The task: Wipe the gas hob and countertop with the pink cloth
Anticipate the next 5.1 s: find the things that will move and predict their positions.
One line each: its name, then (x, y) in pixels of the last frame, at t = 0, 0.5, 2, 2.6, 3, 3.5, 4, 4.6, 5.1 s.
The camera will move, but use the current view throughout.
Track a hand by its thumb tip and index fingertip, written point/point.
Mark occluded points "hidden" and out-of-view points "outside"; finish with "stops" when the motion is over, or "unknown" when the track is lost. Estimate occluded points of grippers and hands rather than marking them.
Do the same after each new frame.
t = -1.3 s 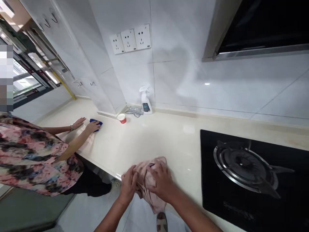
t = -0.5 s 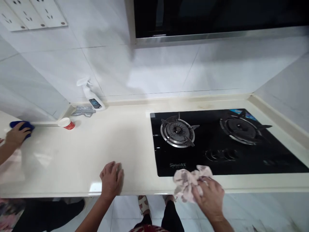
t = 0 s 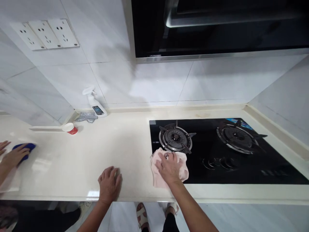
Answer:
pink cloth: (168, 167) (186, 199) (258, 176) (236, 191) (233, 148) (212, 151) (215, 155) (223, 164) (249, 207)
left hand: (118, 175)/(118, 170) (118, 174)/(117, 169) (134, 169)/(131, 164) stops
right hand: (160, 161)/(161, 154) (180, 204)/(178, 195) (261, 170)/(256, 162) (237, 185)/(230, 180) (242, 144)/(232, 138) (219, 153)/(212, 143) (223, 159)/(218, 149) (232, 179)/(231, 165) (265, 212)/(248, 191)

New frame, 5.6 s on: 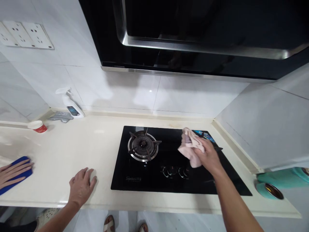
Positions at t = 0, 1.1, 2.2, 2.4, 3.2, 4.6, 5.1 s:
pink cloth: (191, 148) (197, 166) (180, 183) (203, 182) (168, 190) (133, 174) (132, 173)
left hand: (93, 177)/(92, 171) (94, 175)/(92, 170) (164, 199)/(177, 188) (186, 199)/(193, 188) (171, 214)/(182, 196) (135, 171)/(127, 168) (133, 173)/(126, 169)
right hand: (193, 148)/(191, 139) (201, 167)/(197, 170) (179, 193)/(182, 179) (207, 185)/(211, 179) (169, 196)/(166, 185) (260, 187)/(276, 192) (255, 184)/(269, 191)

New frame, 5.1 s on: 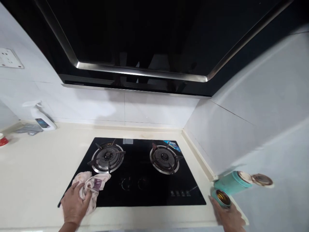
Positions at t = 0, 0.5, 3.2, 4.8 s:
pink cloth: (88, 188) (89, 189) (89, 189) (108, 203)
small teal steel-lined cup: (221, 198) hidden (178, 229) (221, 201)
left hand: (88, 188)/(83, 184) (88, 188)/(83, 185) (89, 187)/(84, 184) (107, 206)/(105, 201)

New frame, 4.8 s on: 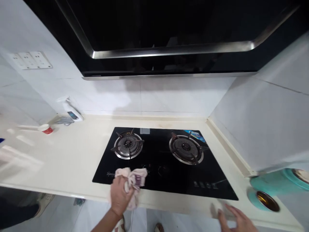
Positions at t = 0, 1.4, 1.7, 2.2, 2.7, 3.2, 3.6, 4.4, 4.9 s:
pink cloth: (130, 184) (182, 177) (175, 168) (154, 152) (140, 163) (123, 182) (94, 176) (78, 198) (140, 185)
left hand: (129, 186)/(128, 181) (119, 182)/(120, 178) (118, 183)/(119, 178) (118, 184)/(119, 179) (121, 188)/(116, 175) (108, 206)/(103, 186) (70, 186)/(71, 178) (73, 181)/(75, 178) (75, 180)/(76, 177)
right hand: (218, 211)/(224, 203) (183, 183)/(174, 173) (176, 167)/(169, 163) (152, 152)/(151, 146) (134, 177)/(130, 170) (113, 189)/(113, 184) (99, 174)/(102, 162) (68, 208)/(70, 196) (137, 186)/(144, 180)

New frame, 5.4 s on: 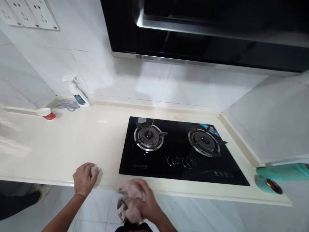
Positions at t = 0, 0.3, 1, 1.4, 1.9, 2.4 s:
pink cloth: (132, 198) (199, 185) (208, 187) (203, 171) (191, 189) (118, 174)
right hand: (137, 201)/(135, 185) (199, 181)/(199, 175) (210, 185)/(206, 175) (199, 173)/(197, 166) (189, 187)/(194, 178) (113, 180)/(116, 170)

